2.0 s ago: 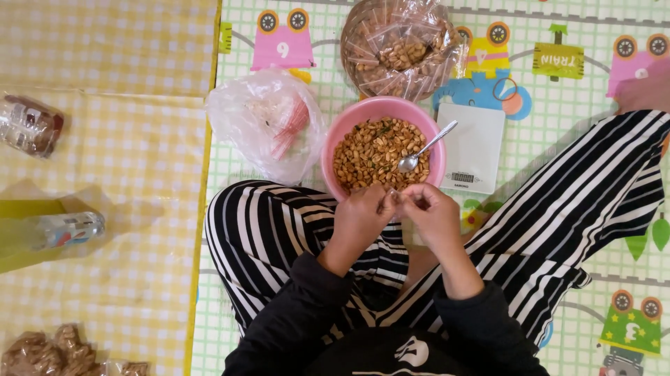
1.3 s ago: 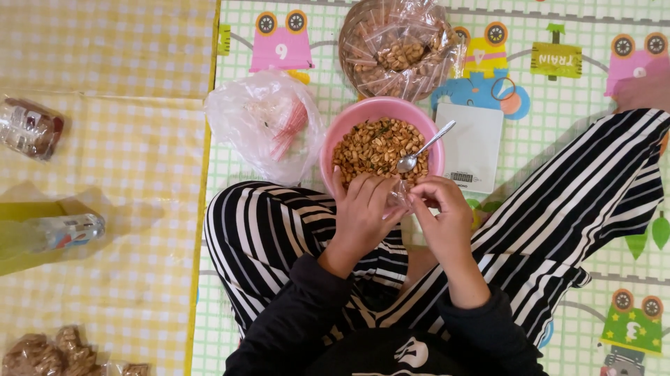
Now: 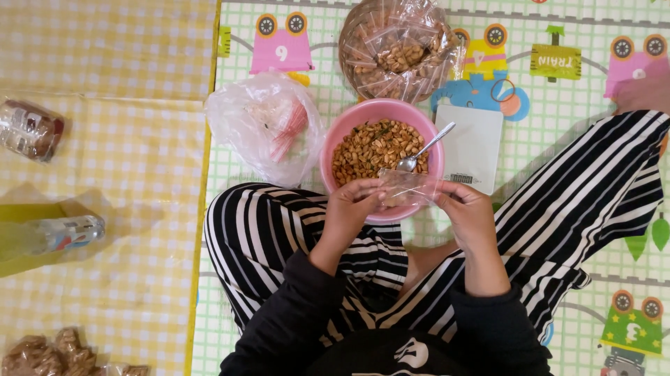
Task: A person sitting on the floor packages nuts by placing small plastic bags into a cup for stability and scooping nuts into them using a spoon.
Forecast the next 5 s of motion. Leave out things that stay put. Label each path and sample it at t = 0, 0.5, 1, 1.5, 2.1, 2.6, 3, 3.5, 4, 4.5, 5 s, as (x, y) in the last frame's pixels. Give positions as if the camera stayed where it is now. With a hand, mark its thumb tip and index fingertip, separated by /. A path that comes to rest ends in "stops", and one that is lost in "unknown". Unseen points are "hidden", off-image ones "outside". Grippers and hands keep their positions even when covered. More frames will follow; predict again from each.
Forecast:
small clear plastic bag: (407, 188) (404, 188) (403, 208) (405, 206) (345, 168) (346, 171) (343, 166) stops
metal spoon: (425, 148) (425, 148) (425, 148) (425, 148) (425, 149) (426, 161) (405, 180) (408, 179) (406, 183) (405, 188) (405, 194)
left hand: (386, 195)/(382, 180) (380, 199)/(388, 170) (404, 205)/(402, 189) (405, 206)/(407, 196) (356, 179)/(342, 150) (359, 184)/(348, 157) (351, 176)/(340, 149) (356, 174)/(344, 149) stops
right hand: (426, 193)/(431, 181) (422, 198)/(427, 185) (402, 208)/(405, 195) (403, 212)/(406, 197) (441, 136)/(454, 131) (439, 157)/(432, 158) (426, 181)/(415, 180) (430, 175)/(423, 174) (431, 173)/(423, 175) (426, 183)/(419, 183) (427, 188)/(420, 187)

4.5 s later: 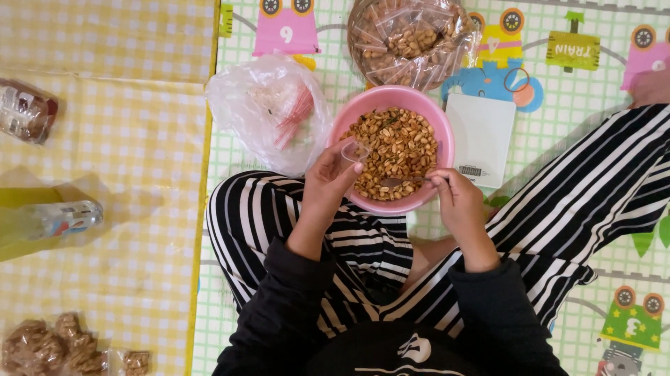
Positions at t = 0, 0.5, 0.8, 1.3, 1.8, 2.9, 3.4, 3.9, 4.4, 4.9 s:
small clear plastic bag: (354, 155) (356, 155) (357, 155) (363, 159) (383, 172) (361, 156) stops
metal spoon: (414, 180) (413, 186) (409, 189) (413, 192) (448, 161) (419, 177) (396, 184) (400, 187) (400, 189) (422, 183)
left hand: (366, 164)/(353, 138) (368, 166)/(356, 138) (368, 165)/(357, 139) (372, 171)/(361, 140) (389, 187)/(382, 156) (366, 164)/(365, 142) stops
right hand: (435, 176)/(427, 175) (436, 181)/(428, 179) (431, 181)/(424, 181) (442, 180)/(431, 184) (499, 164)/(484, 160) (446, 171)/(437, 172) (413, 182)/(403, 183) (419, 182)/(408, 187) (417, 182)/(407, 186) (440, 172)/(428, 177)

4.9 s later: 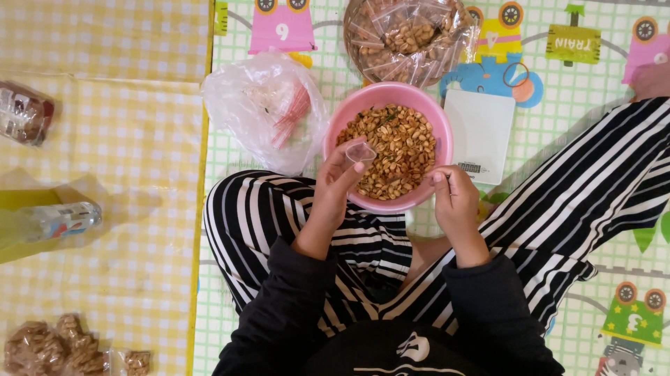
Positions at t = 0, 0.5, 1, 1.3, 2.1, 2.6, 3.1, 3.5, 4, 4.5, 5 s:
small clear plastic bag: (360, 155) (360, 154) (360, 155) (360, 155) (381, 171) (379, 169) (367, 157) (368, 158) (369, 158) (369, 158) (374, 163)
metal spoon: (420, 181) (419, 182) (421, 183) (422, 182) (446, 155) (429, 170) (426, 177) (426, 179) (423, 183) (428, 182) (438, 176)
left hand: (363, 163)/(364, 141) (363, 163)/(363, 140) (363, 163)/(363, 142) (363, 164)/(364, 141) (385, 184)/(387, 153) (383, 179)/(387, 150) (370, 167)/(370, 139) (370, 168)/(370, 140) (373, 171)/(372, 141) (371, 171)/(373, 142) (374, 175)/(378, 146)
right hand: (438, 169)/(427, 175) (437, 170)/(428, 178) (442, 168)/(432, 176) (445, 166)/(434, 174) (505, 157)/(486, 154) (482, 182)/(462, 177) (457, 171)/(445, 176) (454, 169)/(440, 176) (444, 170)/(432, 179) (459, 164)/(445, 173) (481, 162)/(462, 169)

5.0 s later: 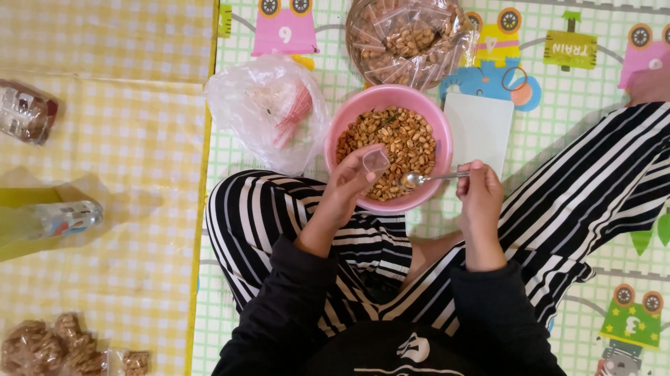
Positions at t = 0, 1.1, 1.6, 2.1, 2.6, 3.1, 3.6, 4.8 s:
metal spoon: (438, 176) (441, 176) (413, 182) (417, 183) (414, 184) (420, 183) stops
right hand: (480, 163)/(461, 170) (490, 171)/(473, 176) (433, 175)/(422, 180) (437, 173)/(426, 180) (437, 172)/(425, 179) (449, 168)/(435, 176) (449, 169)/(436, 178) (445, 174)/(436, 179)

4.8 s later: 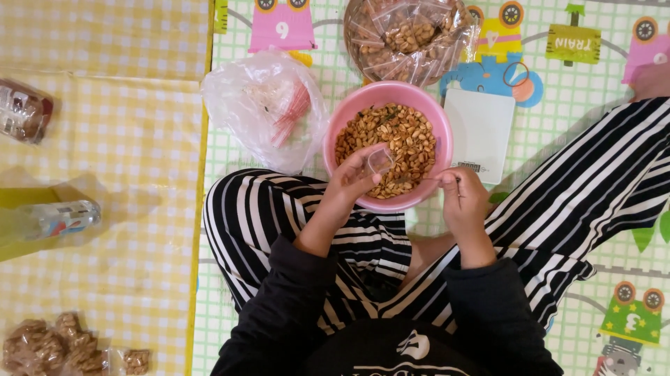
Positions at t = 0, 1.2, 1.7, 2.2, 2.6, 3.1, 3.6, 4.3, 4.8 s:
metal spoon: (424, 179) (419, 182) (420, 182) (428, 178) (442, 158) (451, 157) (438, 171) (432, 177) (433, 177)
right hand: (446, 172)/(438, 177) (442, 168)/(432, 175) (443, 168)/(433, 175) (465, 162)/(449, 169) (498, 158)/(479, 157) (513, 172)/(488, 168) (468, 166)/(454, 172) (458, 167)/(447, 177) (465, 164)/(451, 174)

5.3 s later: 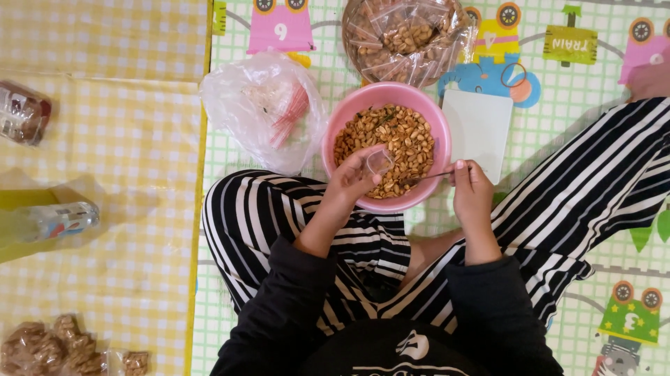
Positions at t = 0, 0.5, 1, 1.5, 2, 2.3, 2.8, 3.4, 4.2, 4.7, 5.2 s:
small clear plastic bag: (378, 163) (378, 163) (378, 163) (378, 164) (377, 163) (378, 163) (378, 163) (378, 163) (378, 163) (389, 172) (384, 171)
metal spoon: (431, 175) (430, 177) (423, 176) (419, 180) (425, 175) (421, 179) (413, 183) (419, 182) (429, 179) (443, 163) (441, 162)
left hand: (383, 177)/(382, 144) (381, 177)/(381, 145) (382, 176)/(382, 145) (382, 176)/(381, 144) (382, 177)/(381, 145) (383, 177)/(382, 145) (383, 177)/(382, 145) (383, 177)/(382, 144) (384, 177)/(383, 145) (391, 186)/(392, 153) (387, 184)/(391, 155)
right hand: (463, 161)/(449, 171) (460, 161)/(447, 170) (443, 165)/(433, 170) (445, 163)/(433, 170) (453, 161)/(441, 168) (449, 162)/(437, 171) (437, 169)/(428, 177) (440, 167)/(430, 174) (462, 162)/(447, 170) (504, 163)/(482, 163) (499, 181)/(478, 174)

